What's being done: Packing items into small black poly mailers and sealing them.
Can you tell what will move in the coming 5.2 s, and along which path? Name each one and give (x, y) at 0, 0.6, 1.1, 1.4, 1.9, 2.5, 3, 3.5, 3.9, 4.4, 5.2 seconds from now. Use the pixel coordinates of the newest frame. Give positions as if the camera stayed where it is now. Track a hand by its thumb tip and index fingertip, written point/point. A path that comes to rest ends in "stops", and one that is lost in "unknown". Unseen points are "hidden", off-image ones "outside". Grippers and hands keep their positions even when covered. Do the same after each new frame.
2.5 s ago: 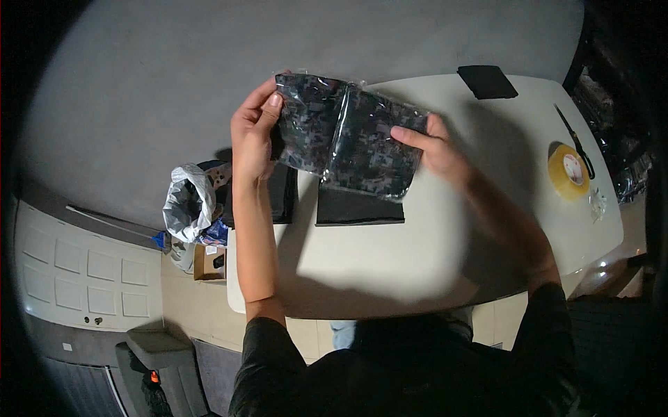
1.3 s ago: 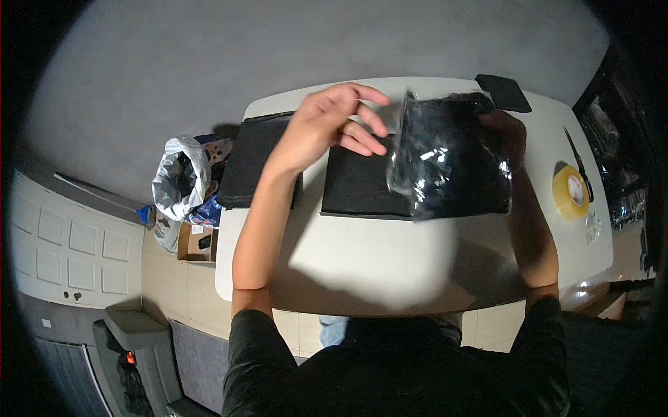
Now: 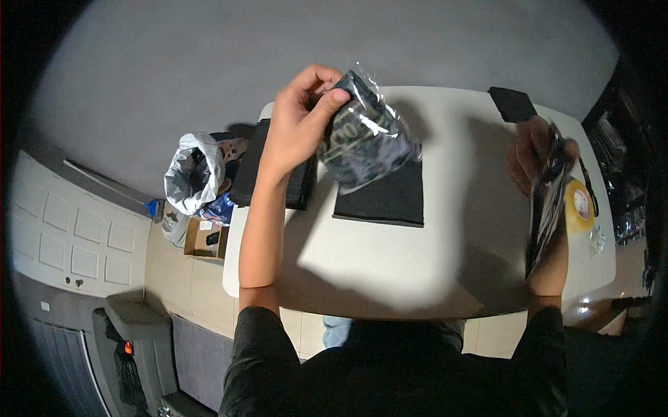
large camouflage POLICE patch in clear wrap: (365, 136) (401, 160) (400, 153) (399, 149) (423, 165) (454, 102) (470, 100) (424, 244) (419, 243) (419, 231) (433, 199)
small camouflage patch in clear wrap: (548, 200) (459, 180) (465, 175) stops
black poly mailer: (381, 196) (381, 196) (381, 196) (381, 196) (381, 196) (381, 196) (381, 192) (378, 183) (382, 184) (380, 180) (391, 197)
left hand: (343, 93)/(340, 90) (402, 131)/(400, 116) (407, 129)/(400, 106) (394, 119)/(380, 86) (407, 128)/(408, 105) (371, 205)/(369, 185) (359, 220)/(354, 215) (367, 216)/(357, 214) (357, 186)/(352, 192) (334, 178)/(329, 181) (374, 209)/(365, 193)
right hand: (558, 163)/(535, 155) (423, 173)/(425, 116) (428, 154)/(425, 128) (429, 142)/(432, 131) (441, 126)/(443, 123) (463, 106)/(462, 96) (486, 102)/(482, 83) (430, 236)/(422, 226) (419, 234)/(408, 221) (420, 223)/(409, 211) (420, 175)/(410, 163)

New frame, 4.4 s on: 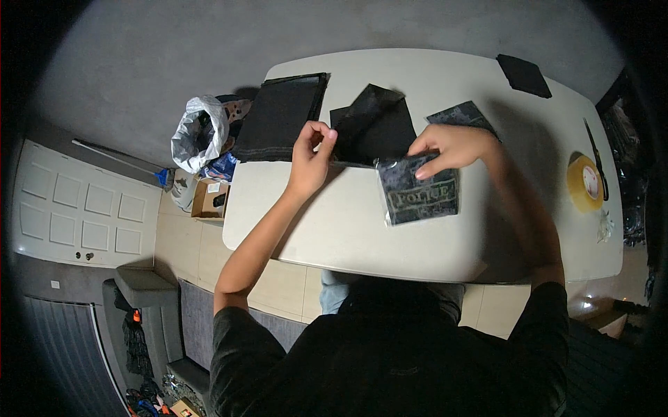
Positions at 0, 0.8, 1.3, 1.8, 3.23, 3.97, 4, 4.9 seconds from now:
large camouflage POLICE patch in clear wrap: (420, 189) (436, 159) (411, 127) hidden hidden hidden hidden hidden
black poly mailer: (374, 127) (382, 141) (377, 133) (399, 139) (356, 108) (348, 106) (349, 106) (334, 69)
left hand: (334, 131)/(330, 135) (373, 163)/(365, 146) (401, 130)/(384, 143) (410, 119)/(404, 123) (352, 94)/(352, 91) (344, 87)/(343, 88) (344, 86)/(343, 87) (307, 74)/(315, 76)
right hand: (420, 179)/(410, 168) (423, 133)/(414, 123) (413, 119)/(412, 104) (407, 113)/(399, 110) (396, 128)/(390, 83) (383, 138)/(374, 104) (380, 134)/(371, 103) (400, 70)/(409, 68)

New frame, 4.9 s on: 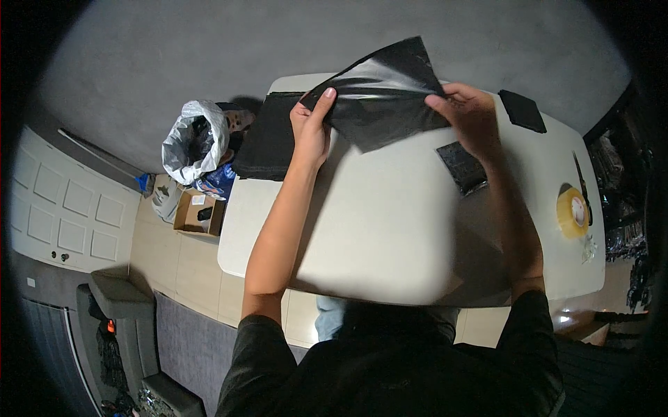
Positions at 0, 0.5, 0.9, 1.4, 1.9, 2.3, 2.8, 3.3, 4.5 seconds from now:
black poly mailer: (378, 96) (407, 92) (403, 111) (387, 158) (384, 158) (384, 161) (380, 164) (384, 162) (403, 148)
left hand: (330, 92)/(336, 95) (343, 98)/(349, 98) (342, 96)/(345, 98) (379, 138)/(375, 121) (397, 162)/(385, 132) (375, 165)/(367, 133) (370, 144)/(360, 123) (368, 140)/(355, 123) (360, 132)/(351, 129)
right hand: (425, 103)/(431, 101) (457, 95)/(450, 84) (447, 101)/(445, 100) (422, 169)/(431, 167) (402, 149)/(408, 138) (366, 186)/(374, 139) (379, 173)/(396, 134) (408, 142)/(418, 133) (428, 120)/(428, 98)

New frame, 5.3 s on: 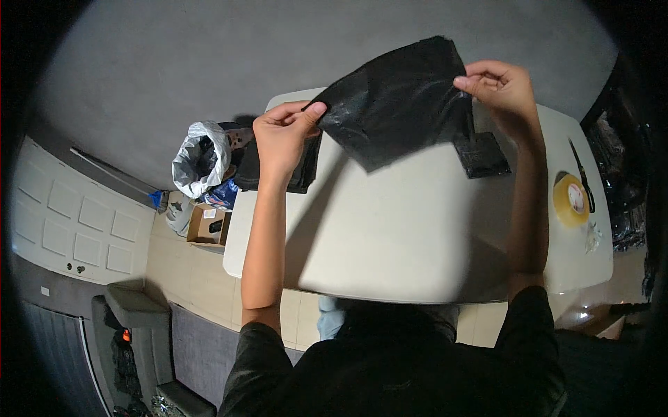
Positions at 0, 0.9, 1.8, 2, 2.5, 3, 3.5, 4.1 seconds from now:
black poly mailer: (397, 102) (394, 177) (396, 179) (392, 178) (380, 145) (390, 128) (384, 181) (381, 183)
left hand: (320, 105)/(315, 106) (354, 152)/(344, 156) (356, 150)/(347, 152) (354, 149)/(344, 151) (327, 123)/(326, 126) (325, 114)/(326, 122) (346, 152)/(335, 152) (352, 164)/(342, 148)
right hand: (455, 83)/(456, 76) (433, 156)/(438, 151) (354, 190)/(355, 161) (353, 192)/(351, 162) (405, 125)/(414, 112) (421, 104)/(424, 103) (415, 157)/(423, 152) (369, 166)/(371, 161)

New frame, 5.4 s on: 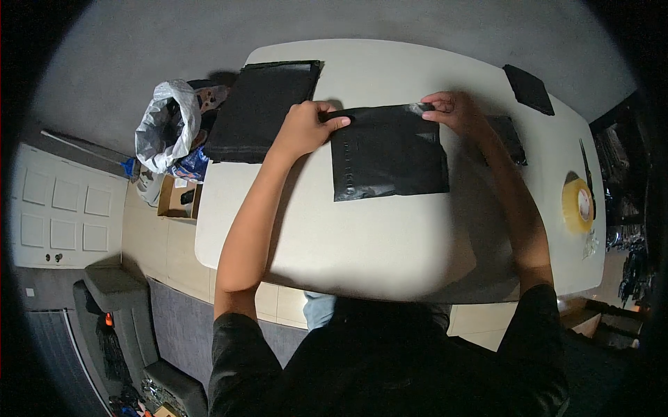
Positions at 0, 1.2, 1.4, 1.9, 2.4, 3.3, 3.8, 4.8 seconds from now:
black poly mailer: (388, 152) (407, 181) (404, 181) (402, 180) (404, 179) (410, 69) (403, 165) (396, 171)
left hand: (348, 123)/(335, 123) (362, 160)/(355, 143) (360, 160)/(351, 149) (359, 148)/(352, 144) (358, 149)/(352, 144) (323, 76)/(321, 78) (352, 139)/(351, 132) (354, 137)/(339, 132)
right hand: (425, 116)/(423, 103) (442, 150)/(450, 141) (440, 150)/(447, 145) (440, 146)/(443, 143) (443, 143)/(444, 138) (472, 5)/outside (444, 135)/(448, 127) (355, 190)/(364, 147)

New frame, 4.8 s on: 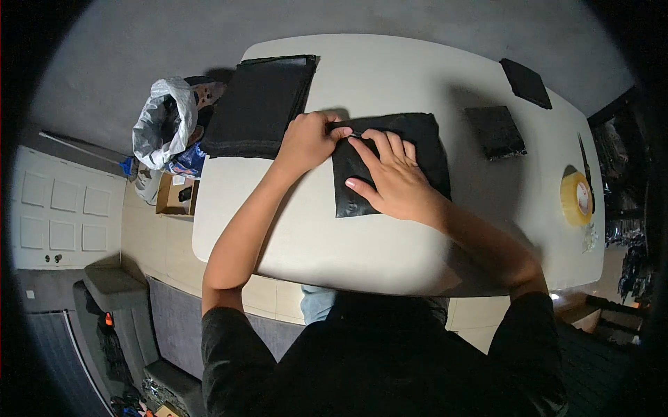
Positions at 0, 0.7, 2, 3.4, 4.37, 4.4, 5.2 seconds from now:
black poly mailer: (391, 165) (392, 165) (389, 169) (403, 187) stops
left hand: (348, 131)/(333, 126) (353, 144)/(339, 134) (347, 145)/(339, 136) (342, 172)/(345, 172) (325, 180)/(340, 174) (325, 181)/(341, 174) (336, 178)/(348, 170)
right hand: (351, 184)/(359, 141) (419, 137)/(427, 108) (429, 145)/(436, 132) (448, 153)/(444, 148) (447, 149)/(440, 148) (447, 149)/(440, 147) (444, 146)/(432, 138)

